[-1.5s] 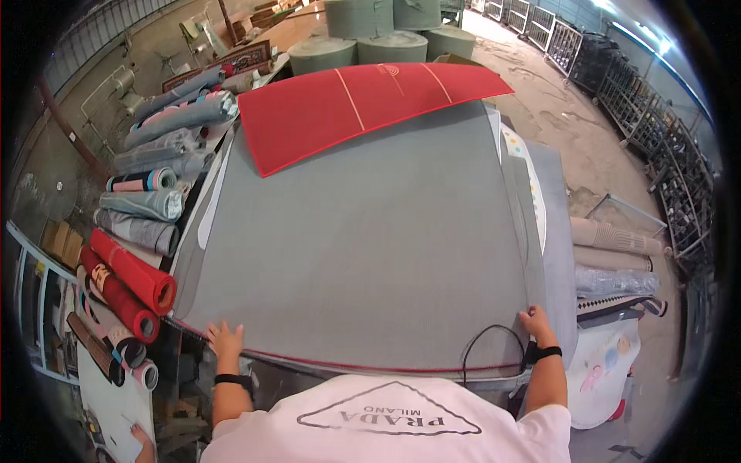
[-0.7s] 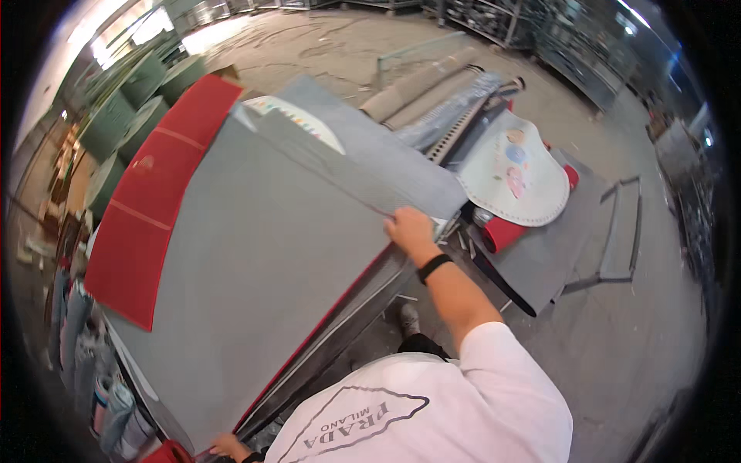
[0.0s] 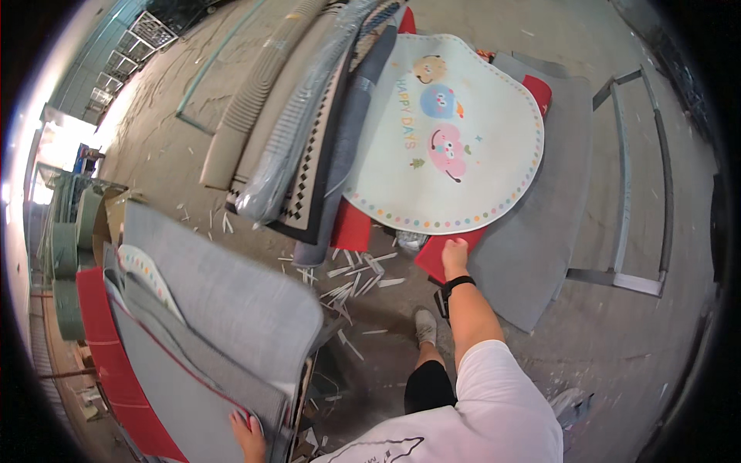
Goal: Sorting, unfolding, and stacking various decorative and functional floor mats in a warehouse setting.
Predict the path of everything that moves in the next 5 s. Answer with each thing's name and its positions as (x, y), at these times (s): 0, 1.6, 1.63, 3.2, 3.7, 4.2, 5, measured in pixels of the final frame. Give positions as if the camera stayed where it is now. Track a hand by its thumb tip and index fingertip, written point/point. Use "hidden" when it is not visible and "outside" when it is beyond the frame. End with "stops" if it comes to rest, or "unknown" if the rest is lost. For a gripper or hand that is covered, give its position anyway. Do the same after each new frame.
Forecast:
round white cartoon mat with grey backing: (446, 131) (460, 111) (467, 111) (485, 212) (96, 67) (104, 455) outside
left hand: (256, 419)/(237, 411) (255, 419)/(228, 413) (255, 420)/(228, 415) (272, 403)/(241, 400) outside/(289, 458) outside outside
right hand: (452, 241)/(459, 240) (473, 162)/(473, 163) (472, 163)/(473, 160) (591, 272)/(581, 267) unknown

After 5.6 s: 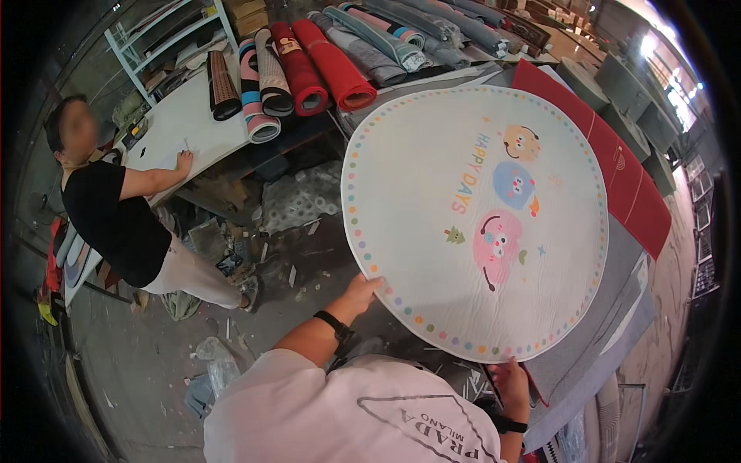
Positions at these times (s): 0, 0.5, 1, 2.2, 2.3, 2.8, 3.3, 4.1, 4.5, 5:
round white cartoon mat with grey backing: (477, 220) (637, 298) (616, 356) hidden outside outside outside hidden hidden hidden
rolled red mat with gold lettering: outside outside outside outside outside outside outside hidden (556, 448) (477, 246)
left hand: (384, 280)/(387, 270) (545, 288)/(547, 275) (520, 242)/(501, 228) outside outside (444, 453)/(449, 441) outside outside (377, 372)/(394, 357) (431, 304)/(449, 293)

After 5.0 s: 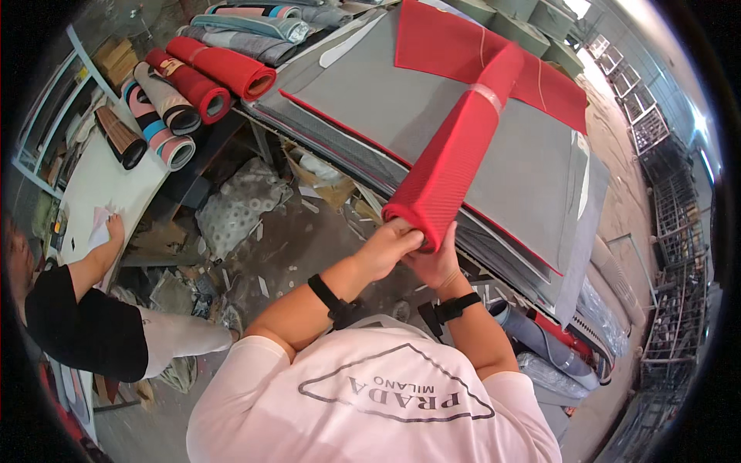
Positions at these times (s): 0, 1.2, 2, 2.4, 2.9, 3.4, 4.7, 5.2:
rolled red mat with gold lettering: (461, 145) (568, 170) (610, 166) (483, 155) (354, 178) (178, 123) hidden hidden
left hand: (422, 231)/(431, 216) (574, 150)/(586, 140) (593, 174)/(615, 143) (407, 239)/(404, 212) (274, 322)/(269, 308) (232, 202)/(232, 190) (460, 306)/(456, 297) (510, 327)/(503, 326)
right hand: (456, 223)/(415, 218) (571, 188)/(534, 174) (593, 200)/(560, 179) (485, 189)/(447, 200) (395, 168)/(371, 163) (211, 163)/(210, 129) (465, 398)/(462, 398) (461, 415)/(457, 415)

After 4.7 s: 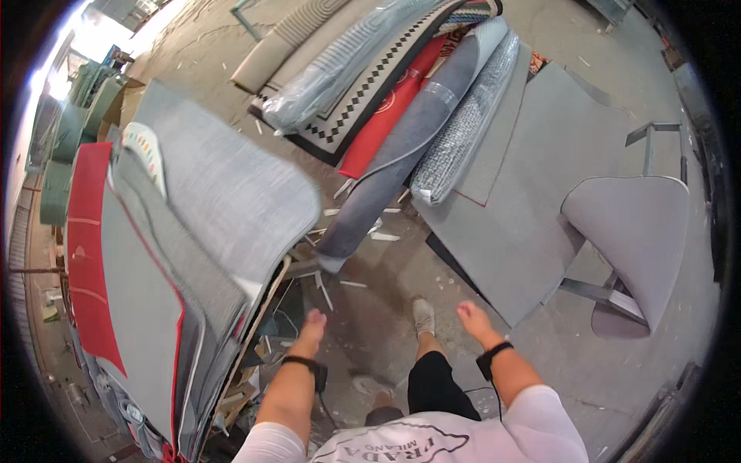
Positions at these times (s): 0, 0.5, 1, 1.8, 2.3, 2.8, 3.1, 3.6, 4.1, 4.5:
rolled purple-grey plush mat: (411, 137) (425, 144) (370, 278) (240, 363) (220, 420) (228, 396) (238, 425) (257, 438) (268, 444) (259, 447)
left hand: (320, 317)/(313, 313) (340, 269)/(345, 265) outside outside outside outside outside outside outside outside
right hand: (458, 312)/(460, 307) (490, 303)/(490, 302) (456, 197)/(424, 196) (193, 452)/(176, 427) (236, 455)/(214, 448) (249, 454)/(225, 450) (232, 452)/(211, 449) (220, 453)/(203, 442) (208, 457)/(217, 449) (208, 447)/(226, 444)

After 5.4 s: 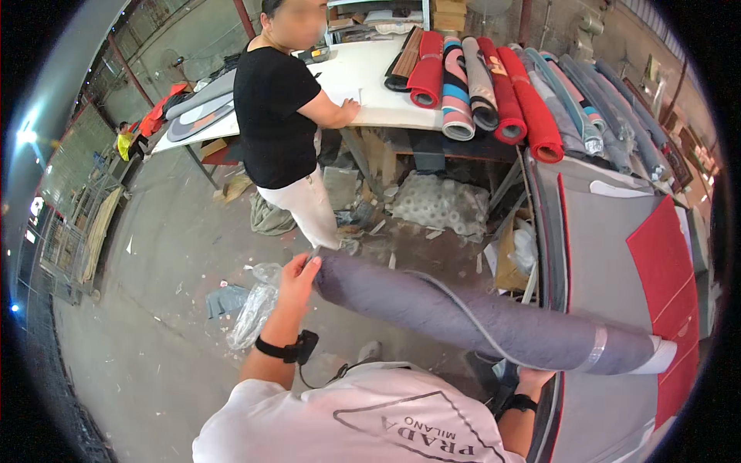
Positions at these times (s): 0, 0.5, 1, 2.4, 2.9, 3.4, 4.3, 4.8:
rolled purple-grey plush mat: (486, 322) (493, 325) (491, 319) (483, 318) (514, 332) (539, 169) (463, 76) hidden
left hand: (317, 260)/(320, 262) (309, 268)/(310, 274) (307, 262)/(310, 263) (305, 280)/(308, 255) (308, 292)/(304, 297) (366, 285)/(369, 291) (457, 193)/(459, 194) (437, 339)/(437, 340)

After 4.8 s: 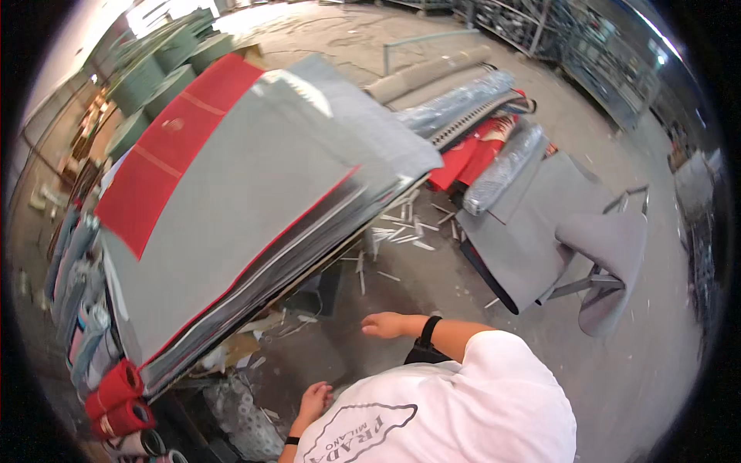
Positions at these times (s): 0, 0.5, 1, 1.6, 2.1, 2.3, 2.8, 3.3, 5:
plastic-wrapped rolled grey woven mat: (505, 166) (505, 166) (493, 174) (506, 138) (500, 152) (484, 167) (491, 185) (523, 192) (534, 151)
left hand: (325, 387)/(326, 383) (360, 201)/(358, 182) (368, 183)/(355, 169) (375, 193)/(368, 179) (462, 139)/(485, 155) (445, 147)/(472, 161) (464, 167)/(458, 173) (459, 282)/(455, 236) (402, 207)/(401, 195)
right hand: (365, 331)/(365, 326) (481, 253)/(478, 258) (481, 210)/(485, 218) (522, 136)/(520, 137) (529, 116)/(521, 117) (527, 133)/(519, 145) (506, 179)/(484, 178) (511, 207)/(494, 204) (490, 289)/(492, 293)

